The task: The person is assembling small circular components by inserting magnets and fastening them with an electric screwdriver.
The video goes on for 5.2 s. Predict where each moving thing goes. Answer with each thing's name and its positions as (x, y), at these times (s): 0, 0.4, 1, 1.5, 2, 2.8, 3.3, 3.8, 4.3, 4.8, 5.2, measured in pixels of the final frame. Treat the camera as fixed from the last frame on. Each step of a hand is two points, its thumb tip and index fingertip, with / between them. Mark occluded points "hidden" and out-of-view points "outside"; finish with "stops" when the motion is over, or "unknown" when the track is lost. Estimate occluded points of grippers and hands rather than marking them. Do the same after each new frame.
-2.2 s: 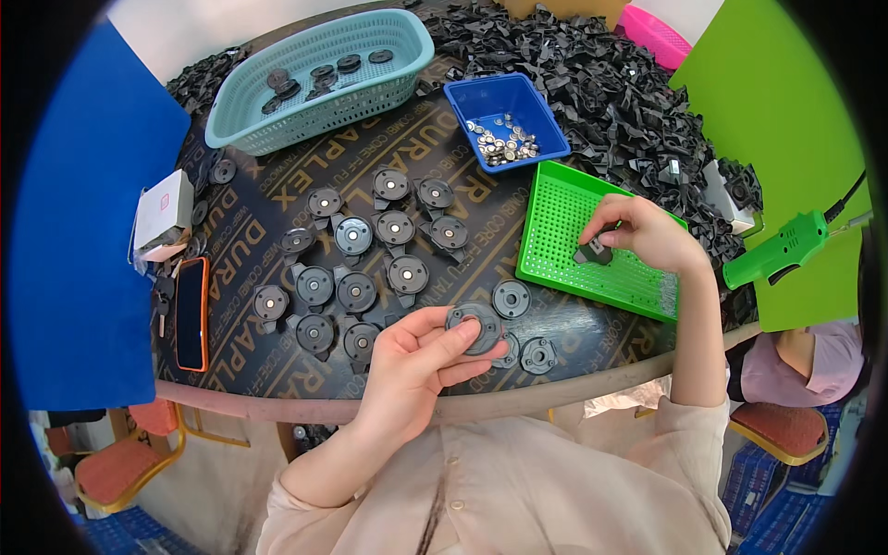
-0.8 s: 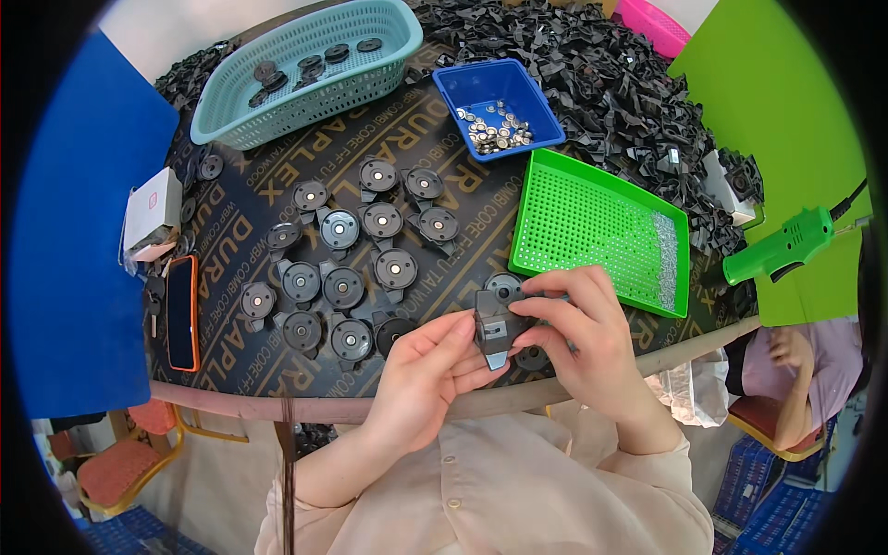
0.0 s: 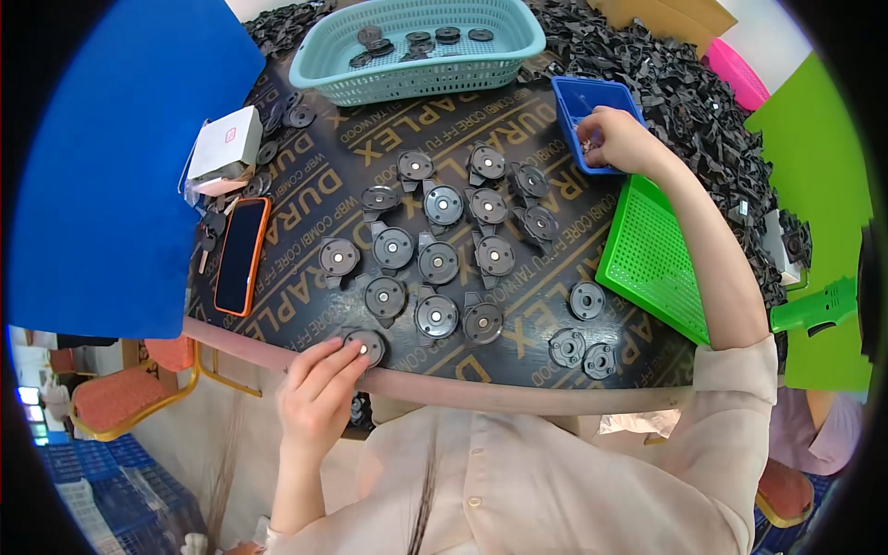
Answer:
round dark plastic disc: (364, 348) (364, 323) stops
round dark plastic disc: (566, 347) (566, 347) (572, 363) (589, 309) (577, 300) (556, 312) (562, 318) (572, 325) (576, 336) (565, 353) (547, 318)
black plastic bracket: hidden hidden hidden hidden hidden (685, 203) (650, 250) (600, 318) (583, 337) (570, 349) hidden
small silver magnet: hidden hidden hidden (612, 142) (590, 296) (558, 309) (564, 318) hidden hidden hidden hidden
left hand: (343, 372)/(359, 354) (395, 369)/(417, 342) (564, 374)/(564, 343) (569, 293)/(580, 283) (562, 290)/(579, 284) (533, 306)/(553, 295) (536, 315)/(557, 302) (550, 318)/(569, 312) (561, 327)/(577, 320) (561, 356)/(571, 327) (522, 332)/(544, 302)
right hand: (584, 161)/(576, 141) (588, 149)/(595, 144) (608, 149)/(610, 140) (617, 142)/(626, 136) (586, 317)/(597, 287) (691, 205)/(683, 198) (664, 268)/(678, 251) (627, 330)/(640, 297) (608, 354)/(618, 323) (619, 325)/(633, 287) (580, 159)/(575, 134)

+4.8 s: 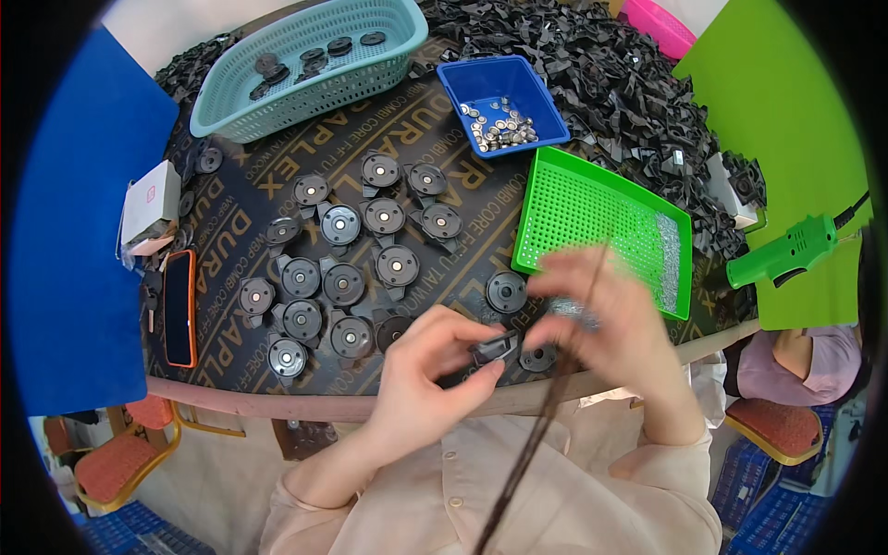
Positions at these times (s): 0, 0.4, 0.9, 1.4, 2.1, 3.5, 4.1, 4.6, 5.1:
round dark plastic disc: (488, 354) (465, 320) (438, 283) stops
round dark plastic disc: (505, 291) (505, 291) (505, 289) (520, 315) (529, 320) (495, 327) (497, 330) (505, 343) (486, 281)
black plastic bracket: hidden hidden hidden hidden hidden (508, 325) (504, 331) (513, 348) hidden
small silver magnet: hidden hidden hidden (509, 109) (520, 322) hidden hidden hidden hidden
left hand: (486, 357)/(492, 325) (447, 337)/(464, 303) (504, 350)/(524, 307) (507, 324)/(518, 287) (495, 316)/(508, 299) (468, 321)/(490, 314) (473, 323)/(493, 318) (482, 336)/(485, 325) (480, 330)/(492, 306)
right hand: (543, 315)/(551, 272) (490, 145)/(482, 120) (486, 132)/(497, 123) (526, 113)/(521, 107) (556, 341)/(543, 322) (552, 327)/(520, 295) (540, 345)/(514, 314) (534, 357)/(521, 322) (605, 269)/(612, 231)

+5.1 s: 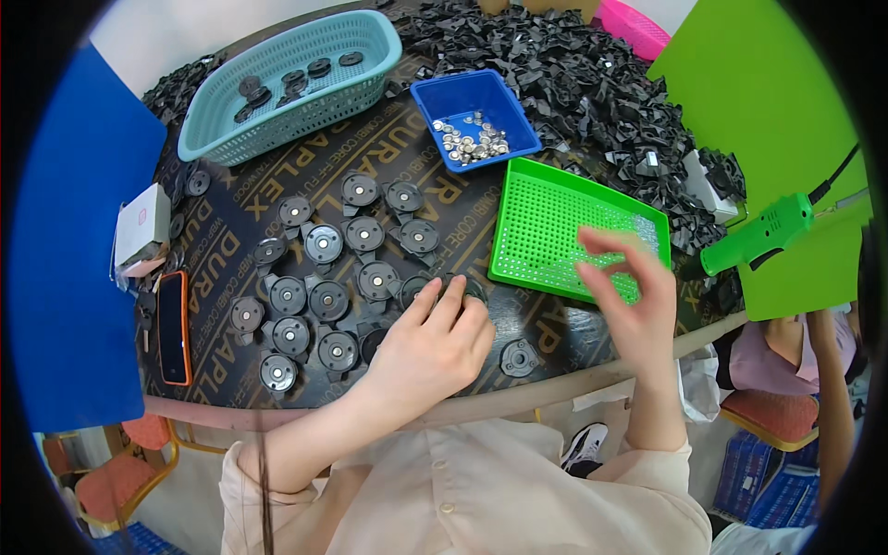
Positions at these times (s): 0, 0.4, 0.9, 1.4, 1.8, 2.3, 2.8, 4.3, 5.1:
round dark plastic disc: (518, 358) (518, 358) (521, 360) (505, 380) (460, 327) (476, 335) (462, 351) (491, 369) (476, 391)
black plastic bracket: hidden hidden hidden hidden hidden hidden (548, 138) (500, 366) (485, 387)
small silver magnet: hidden hidden hidden (478, 126) (479, 193) (475, 335) (461, 350) hidden hidden
left hand: (461, 338)/(471, 315) (473, 352)/(489, 314) (514, 379)/(526, 343) (499, 381)/(497, 351) (456, 336)/(461, 329) (442, 331)/(460, 322) (428, 348)/(445, 343) (462, 356)/(489, 354) (445, 375)/(475, 373)
right hand: (579, 273)/(583, 235) (492, 141)/(482, 122) (468, 139)/(473, 133) (481, 129)/(489, 125) (488, 246)/(493, 231) (494, 342)/(495, 327) (551, 150)/(539, 131) (514, 373)/(515, 344) (514, 389)/(506, 368)

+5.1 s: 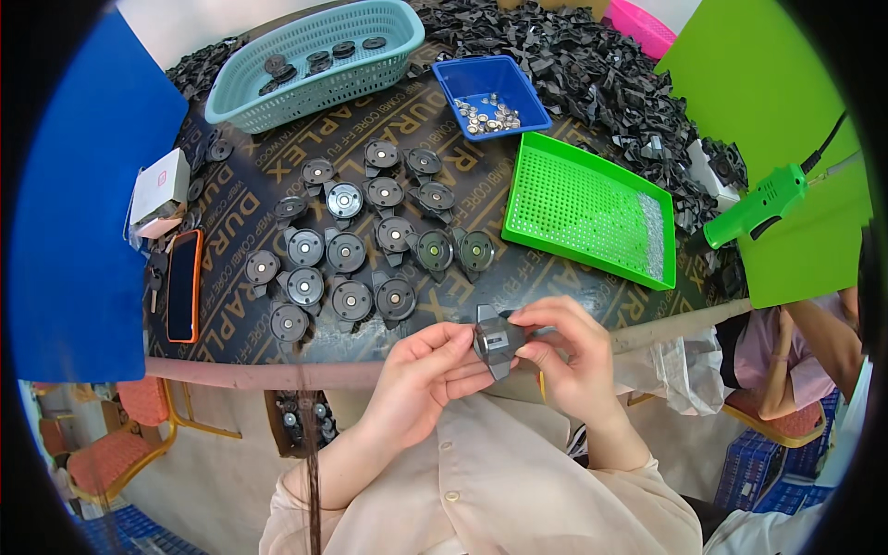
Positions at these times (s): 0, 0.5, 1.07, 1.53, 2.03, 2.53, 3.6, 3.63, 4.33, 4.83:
round dark plastic disc: (487, 341) (499, 376) (524, 333) (497, 344) (490, 347) (490, 350) (499, 354) stops
black plastic bracket: (495, 341) (502, 380) hidden hidden hidden hidden hidden hidden hidden hidden
green perforated screw tray: (590, 211) (590, 211) (590, 211) (595, 242) (587, 246) stops
green electric screwdriver: (756, 207) (756, 207) (756, 207) (756, 207) (756, 206) (784, 286) (678, 228) (676, 227) (680, 271) (650, 312)
left hand: (456, 325)/(485, 328) (493, 392)/(493, 363) (502, 359)/(525, 342) (474, 366)/(500, 353) (469, 374)/(493, 357) (486, 377)/(486, 364) (497, 386)/(504, 354) stops
right hand: (524, 346)/(517, 320) (519, 393)/(517, 367) (681, 253)/(706, 242) (603, 307)/(606, 300) (741, 219)/(744, 181) (770, 293)/(784, 248) (665, 216)/(672, 195) (664, 218)/(671, 196) (724, 264)/(733, 230) (635, 338)/(671, 290)

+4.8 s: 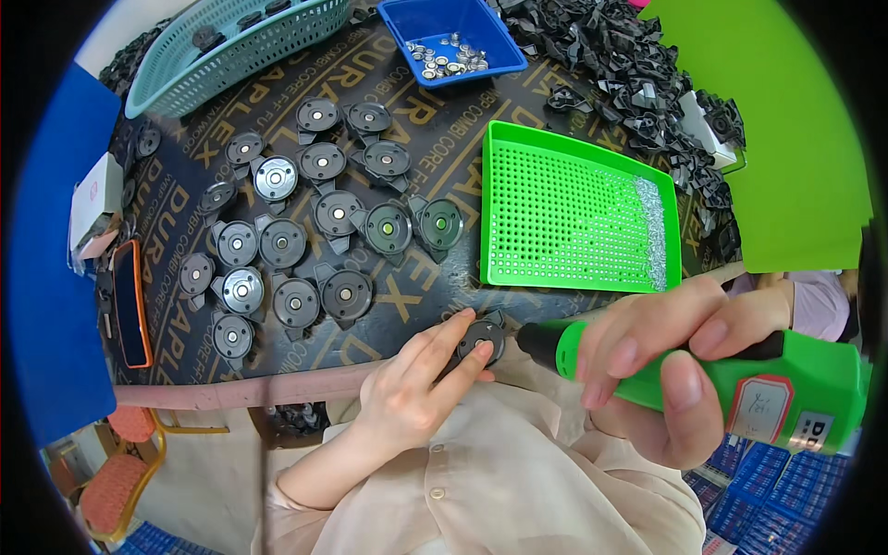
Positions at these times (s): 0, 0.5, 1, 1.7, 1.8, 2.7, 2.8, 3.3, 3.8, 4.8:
green electric screwdriver: (708, 377) (739, 315) (707, 250) (678, 398) (672, 402) (701, 245) (701, 248) (723, 325) (684, 420) (741, 230)
left hand: (474, 371)/(480, 343) (484, 365)/(481, 345) (481, 366)/(480, 345) (480, 367)/(475, 349) (481, 367)/(477, 349) (478, 369)/(480, 347) (477, 370)/(479, 348) (475, 375)/(476, 342) (475, 370)/(478, 338) (419, 242)/(390, 212)
right hand: (663, 374)/(721, 320) (744, 289)/(760, 246) (690, 209)/(690, 171) (683, 405)/(725, 352) (643, 410)/(695, 356) (687, 204)/(679, 171) (685, 203)/(679, 168) (780, 303)/(791, 260) (654, 449)/(700, 397) (728, 183)/(721, 142)

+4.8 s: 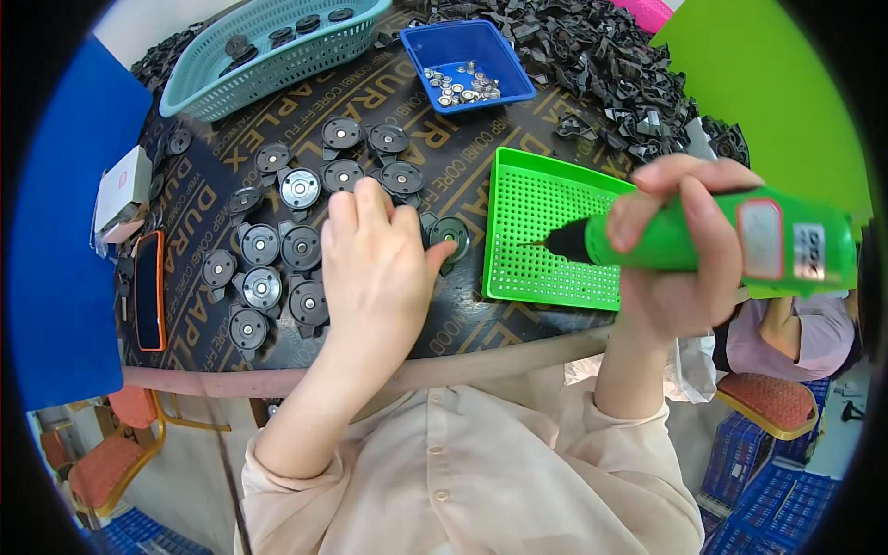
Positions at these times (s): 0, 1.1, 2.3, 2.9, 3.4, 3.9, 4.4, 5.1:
round dark plastic disc: (448, 239) (473, 355) (485, 354) stops
small silver magnet: (448, 239) (473, 355) hidden hidden hidden hidden hidden hidden
green electric screwdriver: (715, 239) (692, 192) (663, 388) (676, 262) (669, 391) (639, 408) (684, 268) (701, 408)
left hand: (430, 253)/(406, 224) (464, 349)/(467, 323) (481, 376)/(477, 353) unknown
right hand: (707, 198)/(700, 160) (664, 146)/(650, 120) (619, 409)/(655, 360) (652, 226)/(645, 191) (687, 430)/(730, 383) (561, 435)/(614, 382) (666, 234)/(655, 191) (729, 439)/(764, 400)

